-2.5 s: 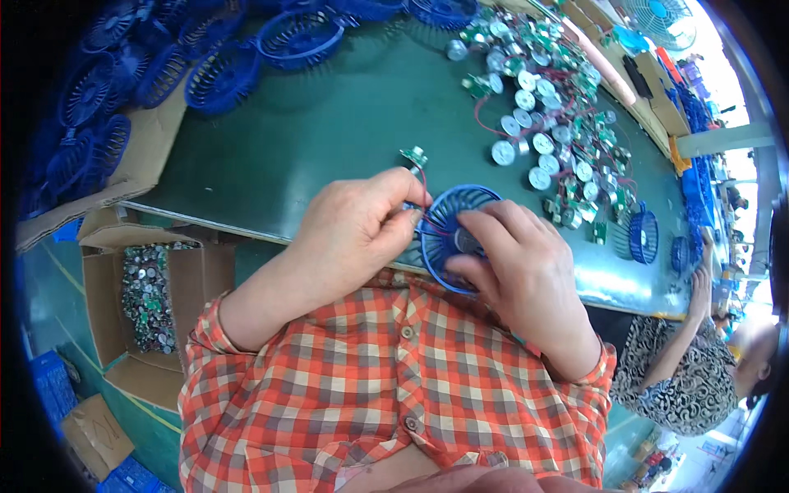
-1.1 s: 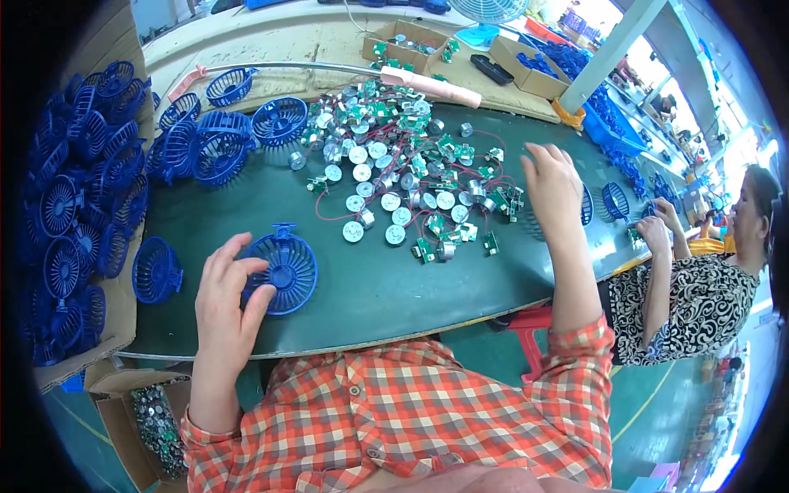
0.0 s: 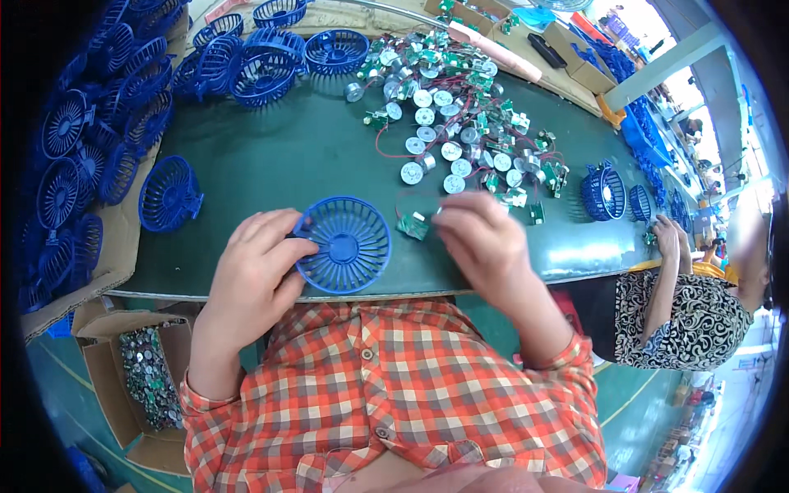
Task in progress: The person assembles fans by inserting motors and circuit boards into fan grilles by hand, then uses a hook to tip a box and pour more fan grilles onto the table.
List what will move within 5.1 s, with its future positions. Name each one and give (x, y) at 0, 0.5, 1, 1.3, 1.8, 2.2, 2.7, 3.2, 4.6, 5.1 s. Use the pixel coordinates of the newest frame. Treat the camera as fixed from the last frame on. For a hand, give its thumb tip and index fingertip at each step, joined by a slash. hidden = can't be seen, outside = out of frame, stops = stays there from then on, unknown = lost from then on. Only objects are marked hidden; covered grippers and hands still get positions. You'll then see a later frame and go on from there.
blue fan grille: (343, 244) (387, 252) (404, 268) (401, 266) (402, 266) (399, 265) (395, 257) (610, 173) (612, 188) (612, 188)
blue fan grille: (168, 194) (168, 194) (168, 194) (168, 194) (168, 194) (168, 194) (175, 187) (269, 171) (385, 256) (374, 269)
silver motor with wired circuit board: (446, 219) (467, 228) (471, 220) (441, 255) (405, 265) (393, 260) (390, 254) hidden hidden hidden
silver motor with wired circuit board: hidden hidden hidden hidden hidden hidden hidden hidden (413, 186) (466, 210)
left hand: (290, 270)/(305, 247) (343, 288)/(340, 265) (366, 307)/(366, 279) (363, 298)/(365, 274) (362, 290)/(363, 273) (355, 283)/(360, 268) (212, 225)/(199, 191) (265, 220)/(257, 197) (331, 280)/(346, 271) (325, 274)/(339, 264)
right hand: (456, 219)/(449, 203) (453, 233)/(468, 213) (462, 231)/(476, 214) (440, 272)/(441, 239) (412, 287)/(397, 258) (413, 319)/(395, 273) (409, 303)/(389, 266) (590, 191)/(607, 174) (412, 191)/(416, 178) (465, 224)/(465, 197)

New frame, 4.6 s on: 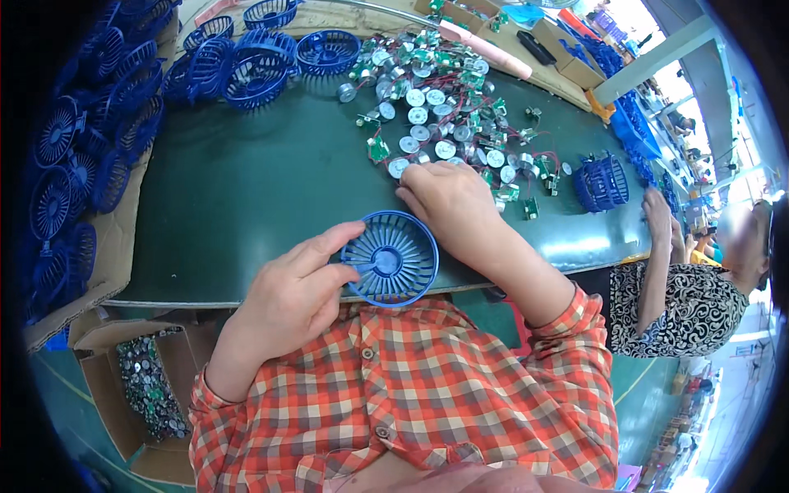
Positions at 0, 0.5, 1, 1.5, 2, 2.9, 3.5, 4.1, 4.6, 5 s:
blue fan grille: (388, 258) (383, 272) (384, 270) (385, 271) (378, 266) (390, 267) (543, 185) (600, 184) (596, 181) (593, 178)
blue fan grille: (255, 79) (255, 79) (255, 79) (255, 79) (255, 79) (255, 79) (235, 70) (334, 188) (346, 204) (365, 215)
silver motor with wired circuit board: (408, 187) (460, 210) (439, 217) (459, 228) (400, 261) (389, 266) hidden hidden hidden hidden
left hand: (330, 284)/(345, 274) (323, 278)/(338, 268) (327, 279)/(338, 269) (327, 278)/(337, 269) (335, 276)/(342, 265) (306, 252)/(307, 234) (214, 69)/(218, 81) (345, 250)/(348, 225) (343, 250)/(324, 217) (361, 268)/(346, 251)
right hand: (407, 193)/(410, 180) (459, 224)/(459, 197) (441, 231)/(437, 206) (455, 239)/(459, 221) (405, 275)/(396, 249) (410, 310)/(385, 274) (508, 235)/(532, 195) (564, 172)/(569, 156) (542, 137)/(546, 130) (443, 188)/(451, 170)

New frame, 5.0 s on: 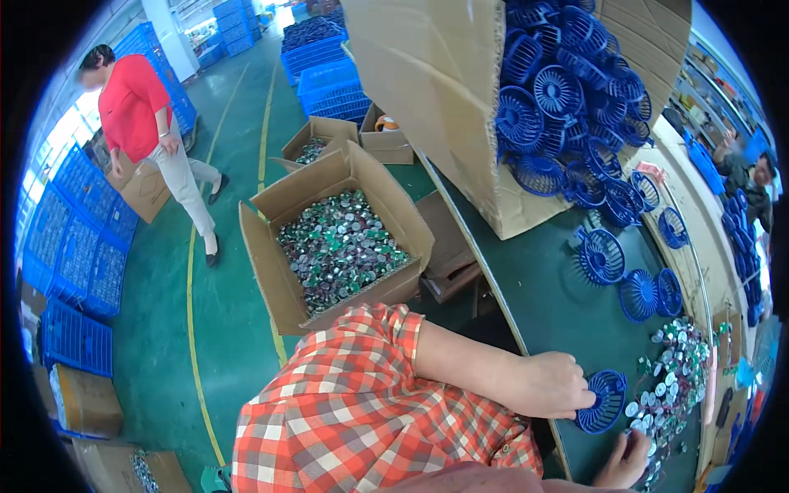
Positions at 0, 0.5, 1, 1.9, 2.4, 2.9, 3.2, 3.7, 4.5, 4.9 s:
blue fan grille: (602, 401) (596, 411) (597, 418) (592, 421) (592, 424) (601, 422) (661, 453) outside stops
blue fan grille: (600, 256) (600, 256) (600, 256) (600, 256) (600, 256) (600, 256) (601, 251) (610, 252) (593, 332) (582, 328)
silver motor with wired circuit board: hidden (623, 438) (609, 432) (588, 421) (589, 421) (599, 419) hidden hidden hidden hidden
left hand: (561, 416)/(571, 401) (553, 407)/(579, 398) (565, 391)/(596, 392) (559, 404)/(590, 400) (557, 406)/(587, 401) (571, 378)/(607, 372) (602, 282)/(633, 263) (591, 277)/(621, 264) (570, 349)/(590, 349) (557, 344)/(574, 343)
right hand: (621, 433)/(632, 430) (618, 440)/(628, 436) (600, 435)/(618, 426) (578, 433)/(595, 413) (552, 453)/(589, 422) (569, 453)/(603, 424) (635, 476)/(655, 457) outside outside (667, 478)/(676, 471)

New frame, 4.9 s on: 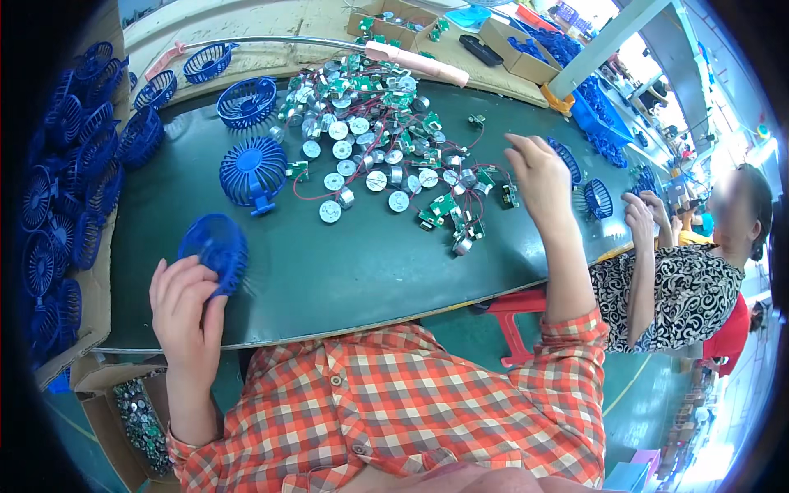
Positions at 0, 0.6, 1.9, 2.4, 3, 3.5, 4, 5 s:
blue fan grille: (213, 253) (311, 271) (276, 248) (286, 261) (351, 292) (292, 285) (323, 304) (349, 329)
silver motor with wired circuit board: hidden hidden hidden (360, 202) (427, 244) (357, 229) (345, 184) (353, 211)
left hand: (216, 296)/(212, 283) (319, 328)/(320, 310) (255, 294)/(252, 253) (248, 294)/(260, 274) (301, 316)/(308, 297) (266, 317)/(269, 305) (290, 326)/(296, 310) (299, 337)/(307, 324)
right hand: (511, 153)/(510, 138) (476, 132)/(485, 129) (394, 170)/(391, 158) (368, 217)/(370, 196) (421, 240)/(418, 234) (370, 227)/(372, 224) (356, 187)/(357, 183) (369, 211)/(346, 197)

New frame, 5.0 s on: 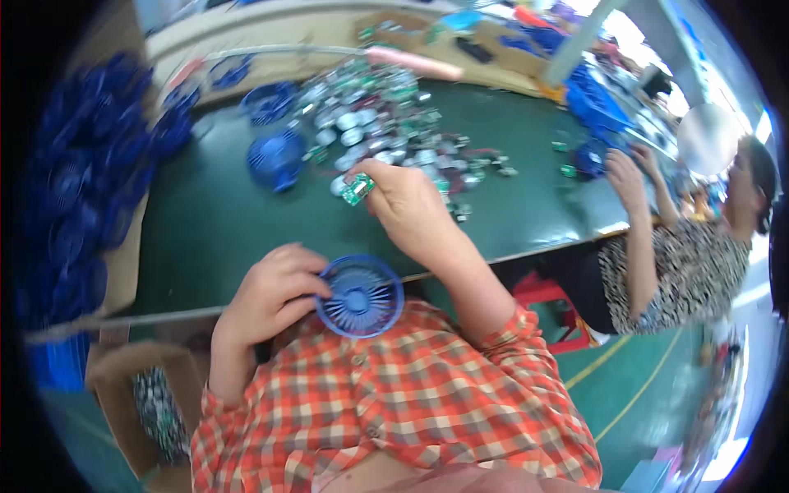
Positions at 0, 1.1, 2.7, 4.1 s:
blue fan grille: (359, 296) (332, 278) (347, 263) (522, 157)
blue fan grille: (276, 157) (276, 157) (276, 157) (269, 207)
silver motor with wired circuit board: (359, 185) (409, 225) (353, 265) hidden
left hand: (312, 303)/(319, 290) (320, 300)/(323, 284) (270, 196)/(271, 167) (243, 243)/(228, 208)
right hand: (372, 184)/(352, 173) (406, 242)/(404, 219) (367, 305)/(350, 272) (519, 85)/(519, 78)

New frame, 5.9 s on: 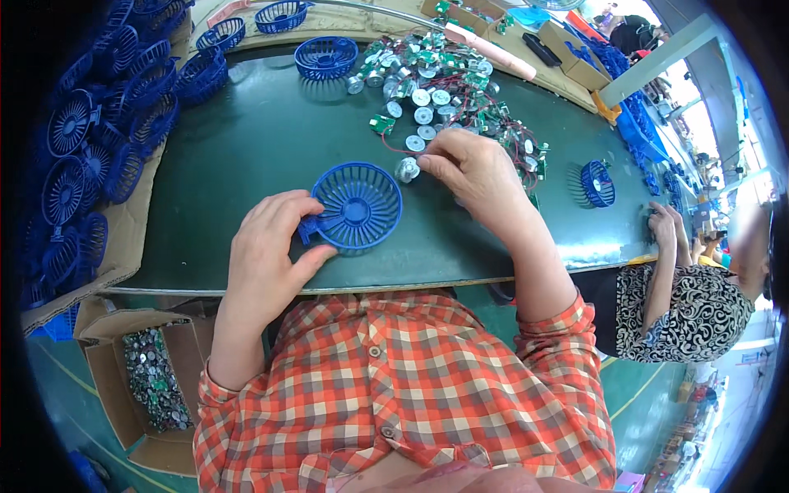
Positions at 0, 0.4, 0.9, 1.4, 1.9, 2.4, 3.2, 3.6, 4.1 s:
blue fan grille: (355, 206) (324, 187) (376, 265) (362, 229) (361, 228) (361, 228) (361, 228) (391, 243) (390, 244)
silver motor with wired circuit board: hidden hidden hidden hidden (428, 160) (470, 209) (445, 215) (427, 219) (389, 244)
left hand: (321, 244)/(314, 209) (293, 228)/(283, 203) (333, 294)/(331, 257) (315, 262)/(322, 228) outside unknown
right hand: (435, 161)/(438, 156) (465, 219)/(471, 199) (459, 196)/(461, 179) (462, 175)/(462, 158) (441, 163)/(443, 154) (477, 181)/(478, 178) (443, 230)/(446, 204) (428, 233)/(425, 206) (399, 261)/(382, 234)

